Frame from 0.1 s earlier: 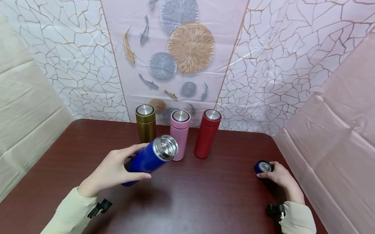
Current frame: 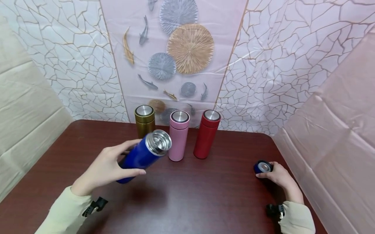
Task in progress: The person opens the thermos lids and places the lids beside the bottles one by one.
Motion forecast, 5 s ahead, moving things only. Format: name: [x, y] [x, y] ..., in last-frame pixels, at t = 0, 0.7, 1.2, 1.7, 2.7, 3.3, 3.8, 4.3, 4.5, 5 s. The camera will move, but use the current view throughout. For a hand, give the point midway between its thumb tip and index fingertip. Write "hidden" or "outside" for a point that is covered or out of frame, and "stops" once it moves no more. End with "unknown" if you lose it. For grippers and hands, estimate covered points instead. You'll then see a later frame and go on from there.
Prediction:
blue thermos bottle: [142, 155] [90, 122] [82, 128] [88, 136] stops
left hand: [148, 156] [96, 122] [86, 126] [92, 132] [91, 133] [91, 133] [91, 133] [78, 126] [65, 121] [91, 127]
right hand: [266, 168] [266, 169] [266, 166] [266, 166] [266, 166] [265, 166] [265, 166] [265, 165] [265, 159] [246, 142]

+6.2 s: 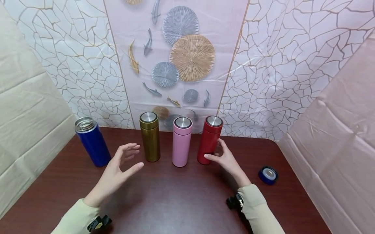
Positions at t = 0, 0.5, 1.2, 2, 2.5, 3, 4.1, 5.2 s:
red thermos bottle: [209, 144] [209, 144] [212, 156] [214, 170] [208, 176] [201, 182] [193, 196] [194, 197]
red thermos lid: [214, 124] [214, 124] [218, 135] [220, 150] [206, 154] [186, 169] [168, 192] [169, 191]
left hand: [144, 154] [145, 156] [150, 157] [155, 161] [156, 163] [159, 166] [174, 192] [178, 190]
right hand: [214, 145] [208, 144] [211, 156] [211, 172] [207, 176] [202, 186] [194, 198] [194, 198]

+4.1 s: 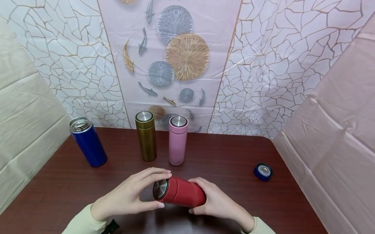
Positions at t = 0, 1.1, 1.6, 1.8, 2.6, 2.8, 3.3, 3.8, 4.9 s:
red thermos bottle: [189, 194] [190, 195] [190, 195] [191, 195] [192, 193] [188, 187] [191, 186] [190, 190] [189, 189]
red thermos lid: [165, 190] [165, 189] [166, 189] [167, 189] [169, 186] [165, 180] [169, 178] [167, 187] [166, 183]
left hand: [170, 190] [175, 188] [175, 187] [176, 187] [177, 181] [173, 175] [173, 178] [172, 188] [175, 182]
right hand: [191, 195] [190, 196] [190, 196] [191, 196] [191, 192] [191, 188] [191, 187] [190, 192] [190, 191]

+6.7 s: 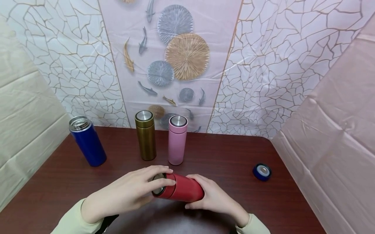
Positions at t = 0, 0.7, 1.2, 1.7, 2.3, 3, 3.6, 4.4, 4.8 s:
red thermos lid: [163, 185] [164, 187] [166, 186] [167, 180] [170, 180] [165, 185] [168, 181] [165, 185] [164, 186]
left hand: [168, 189] [171, 188] [171, 186] [174, 181] [173, 180] [173, 186] [173, 188] [166, 183] [168, 187]

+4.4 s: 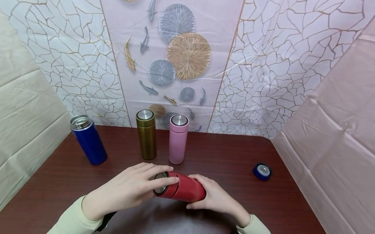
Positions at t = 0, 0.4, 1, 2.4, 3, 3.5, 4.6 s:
red thermos lid: [166, 184] [165, 185] [164, 185] [166, 185] [164, 184] [163, 184] [160, 179]

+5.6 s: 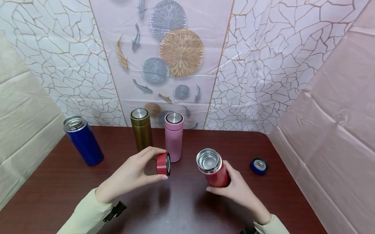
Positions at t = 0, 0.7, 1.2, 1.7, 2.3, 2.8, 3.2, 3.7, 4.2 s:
red thermos bottle: [214, 170] [243, 166] [253, 164] [257, 164] [257, 165] [254, 164] [253, 165] [242, 168] [223, 172]
red thermos lid: [163, 164] [194, 154] [206, 145] [212, 144] [218, 144] stops
left hand: [171, 166] [201, 155] [212, 145] [218, 144] [220, 144] [220, 141] [219, 148] [216, 152] [225, 165]
right hand: [213, 175] [238, 168] [247, 166] [250, 166] [251, 168] [249, 167] [247, 168] [237, 171] [220, 177]

